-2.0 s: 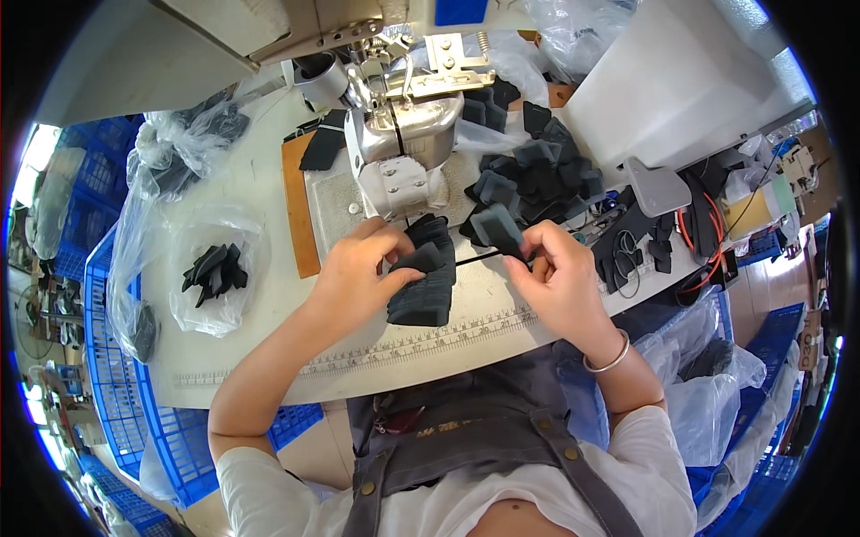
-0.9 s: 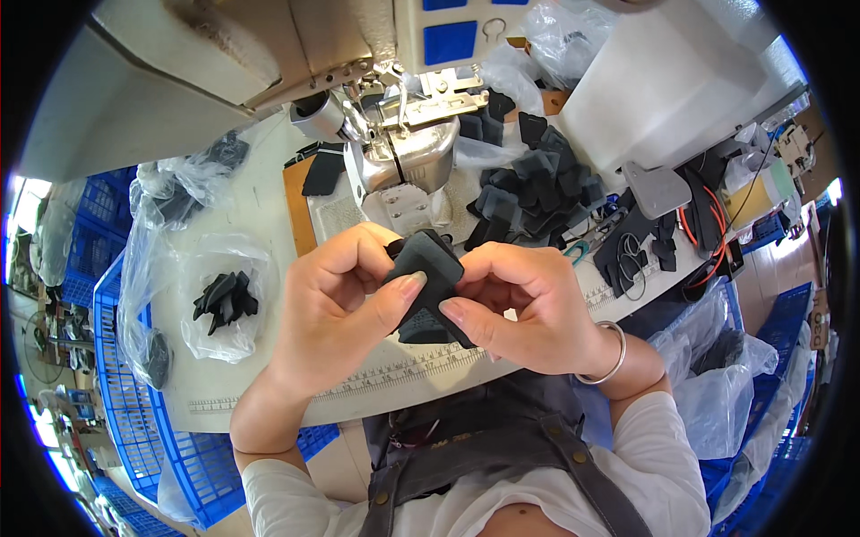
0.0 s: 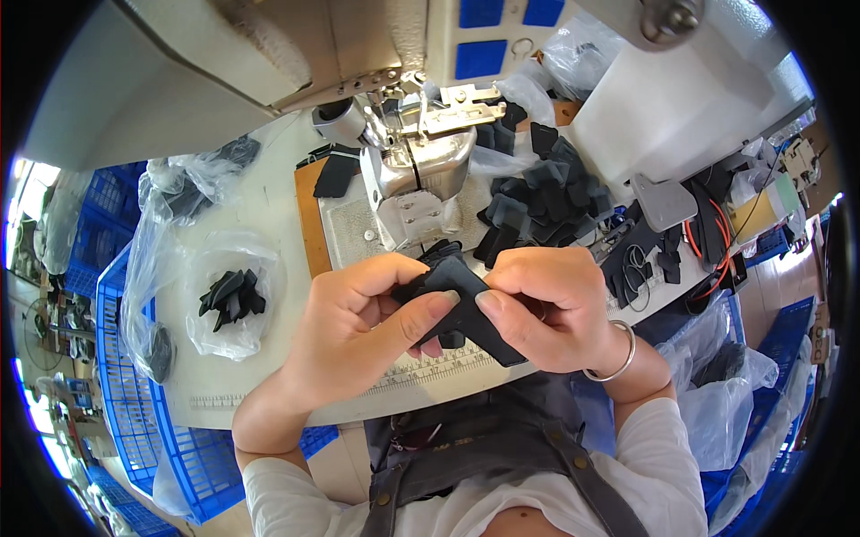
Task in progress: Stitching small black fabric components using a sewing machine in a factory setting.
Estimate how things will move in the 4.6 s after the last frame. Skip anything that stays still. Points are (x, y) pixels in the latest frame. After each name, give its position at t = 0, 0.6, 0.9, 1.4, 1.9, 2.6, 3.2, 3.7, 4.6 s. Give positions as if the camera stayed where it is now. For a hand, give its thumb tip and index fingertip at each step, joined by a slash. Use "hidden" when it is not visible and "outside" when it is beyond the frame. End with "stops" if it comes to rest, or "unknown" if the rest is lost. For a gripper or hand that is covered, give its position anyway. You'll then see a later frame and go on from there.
small black fabric patch: (443, 281) (439, 269) (397, 235) (362, 188) (363, 181) (371, 164) (375, 161) (368, 161) (365, 162)
black T-shaped fabric piece: (488, 332) (483, 322) (441, 287) (396, 235) (388, 229) (381, 216) (376, 206) (373, 193) (369, 195)
left hand: (441, 309)/(444, 289) (438, 294)/(447, 285) (396, 221)/(403, 240) (365, 157)/(375, 167) (362, 152)/(369, 159) (370, 170)/(369, 187) (369, 163)/(372, 172) (358, 149)/(357, 162) (351, 144)/(354, 148)
right hand: (486, 300)/(500, 303) (479, 292)/(496, 293) (443, 240)/(461, 272) (410, 191)/(433, 245) (407, 187)/(416, 239) (389, 229)/(420, 267) (388, 226)/(414, 266) (383, 208)/(401, 250) (381, 200)/(408, 252)

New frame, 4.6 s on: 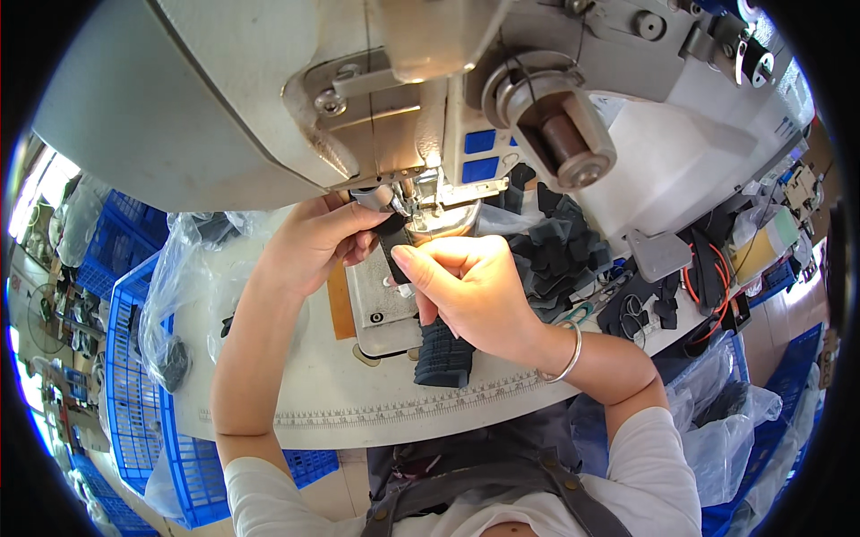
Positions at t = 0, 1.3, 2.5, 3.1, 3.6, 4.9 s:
small black fabric patch: (391, 222) (227, 316) hidden hidden hidden hidden
black T-shaped fabric piece: (394, 250) (234, 332) hidden hidden hidden hidden
small black fabric patch: hidden (441, 379) (453, 376) (443, 385) (468, 322) (452, 320)
black T-shaped fabric piece: hidden hidden (568, 301) (537, 337) (495, 338) (482, 371)
left hand: (380, 204)/(382, 206) (224, 315)/(216, 328) (441, 397)/(448, 372) (431, 404)/(434, 395) (462, 337)/(452, 326) (447, 335)/(427, 337)
right hand: (404, 256)/(424, 301) (555, 265)/(557, 263) (552, 289)/(555, 286) (543, 331)/(504, 316) (472, 345)/(465, 323) (475, 349)/(471, 343)

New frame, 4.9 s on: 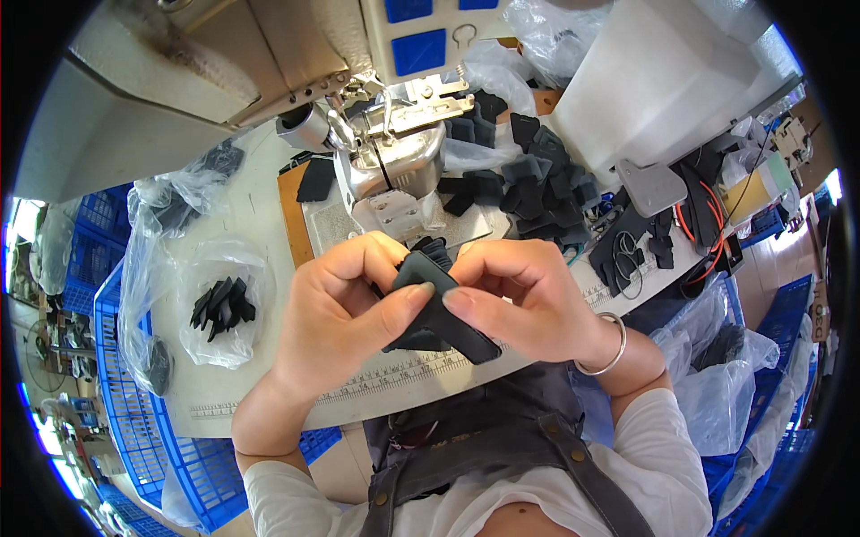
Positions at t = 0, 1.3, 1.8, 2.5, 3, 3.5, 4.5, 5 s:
small black fabric patch: (421, 275) (330, 194) (332, 181) (341, 178) (341, 169) (342, 165) (335, 170) (238, 194)
black T-shaped fabric piece: (465, 333) (368, 241) (361, 228) (361, 233) (359, 233) (353, 215) (350, 209) (262, 237)
left hand: (417, 294)/(395, 299) (339, 160)/(356, 164) (333, 156)/(347, 155) (335, 166)/(342, 177) (346, 173)/(347, 183) (338, 158)/(339, 163) (324, 151)/(330, 167) (240, 209)/(246, 184)
right hand: (454, 307)/(449, 300) (381, 194)/(407, 240) (379, 191)/(393, 233) (373, 206)/(387, 245) (366, 224)/(382, 259) (361, 210)/(388, 250) (360, 210)/(378, 253) (386, 241)/(387, 266)

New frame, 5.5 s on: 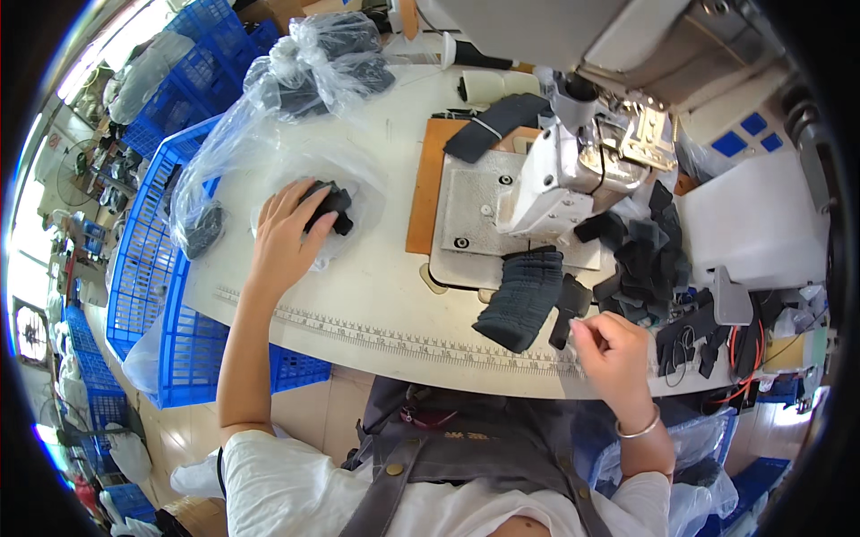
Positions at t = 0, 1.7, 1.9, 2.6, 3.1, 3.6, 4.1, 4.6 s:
small black fabric patch: (500, 334) (572, 281) (570, 282) (564, 283) (565, 276) (543, 167) stops
black T-shaped fabric piece: (570, 306) (557, 331) (554, 332) (566, 346) (567, 340) (540, 220) stops
left hand: (327, 216)/(318, 188) (562, 285)/(546, 287) (561, 287)/(542, 290) (566, 294)/(555, 285) (568, 284)/(561, 284) (545, 136)/(549, 154) stops
right hand: (572, 330)/(580, 334) (559, 326)/(562, 317) (555, 327)/(559, 318) (581, 314)/(581, 330) (587, 305)/(586, 324) (574, 190)/(575, 246) (575, 185)/(571, 243) (577, 192)/(570, 248)

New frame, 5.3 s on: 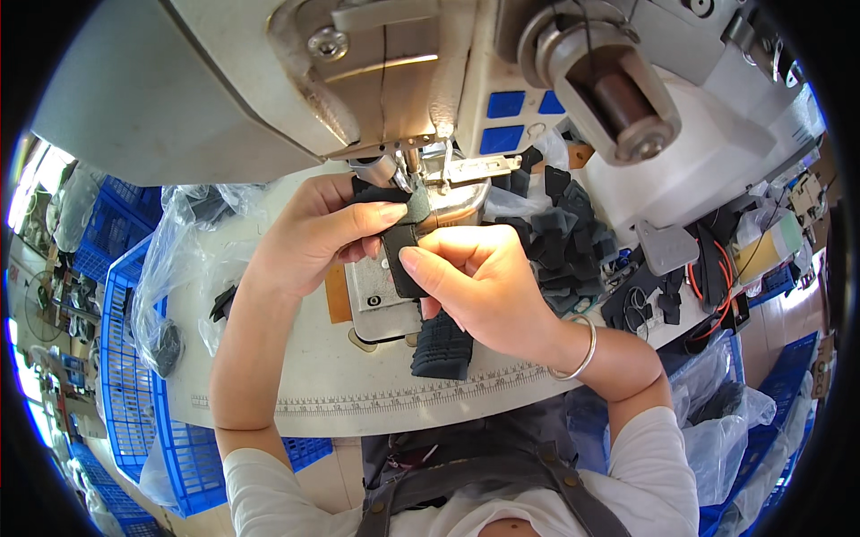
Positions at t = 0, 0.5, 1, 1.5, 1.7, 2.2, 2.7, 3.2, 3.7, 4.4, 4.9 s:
small black fabric patch: (400, 204) (398, 197) (395, 200) (390, 200) (393, 200) (390, 199) (380, 199) (223, 298) hidden hidden hidden
black T-shaped fabric piece: (402, 259) (399, 245) (397, 238) (394, 233) (397, 233) (396, 234) (388, 241) (230, 315) hidden hidden hidden
bunch of black fabric pieces: (564, 242) (564, 242) (564, 242) (564, 242) (564, 242) (564, 242) (564, 242) (564, 242) (552, 265) (563, 258) (543, 274)
left hand: (394, 206)/(393, 217) (393, 198)/(393, 206) (384, 189)/(386, 198) (372, 175)/(376, 192) (377, 176)/(378, 193) (379, 174)/(384, 184) (374, 190)/(373, 204) (214, 304)/(198, 298) (394, 381)/(397, 371) (427, 388)/(430, 373) (436, 389)/(437, 366)
right hand: (409, 260)/(420, 294) (408, 248)/(424, 286) (406, 242)/(425, 284) unknown

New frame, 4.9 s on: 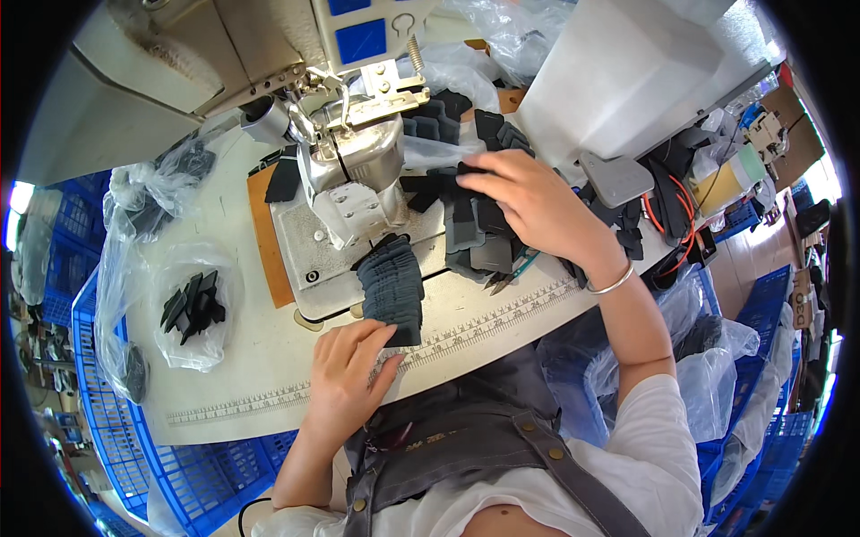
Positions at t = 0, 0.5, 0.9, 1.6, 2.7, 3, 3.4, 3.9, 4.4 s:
small black fabric patch: (402, 336) (401, 337) (397, 332) (383, 257) (384, 262) (376, 259) (373, 261) (324, 224) (285, 171)
black T-shaped fabric piece: hidden hidden (513, 189) (419, 309) (406, 300) (415, 321) (424, 318) (382, 291) (330, 230)
bunch of black fabric pieces: (481, 215) (478, 213) (478, 196) stops
left hand: (393, 359)/(389, 334) (393, 356)/(392, 335) (392, 358)/(391, 347) (375, 268)/(367, 271) (370, 278)/(351, 282) (371, 276)/(354, 278) (378, 282)/(384, 279) (340, 224)/(340, 246) (306, 152)/(318, 159)
right hand: (505, 204)/(474, 179) (514, 200)/(496, 180) (540, 190)/(526, 175) (416, 310)/(412, 296) (401, 317)/(406, 308) (404, 294)/(415, 299) (419, 289)/(442, 290) (378, 248)/(393, 265) (342, 182)/(362, 227)

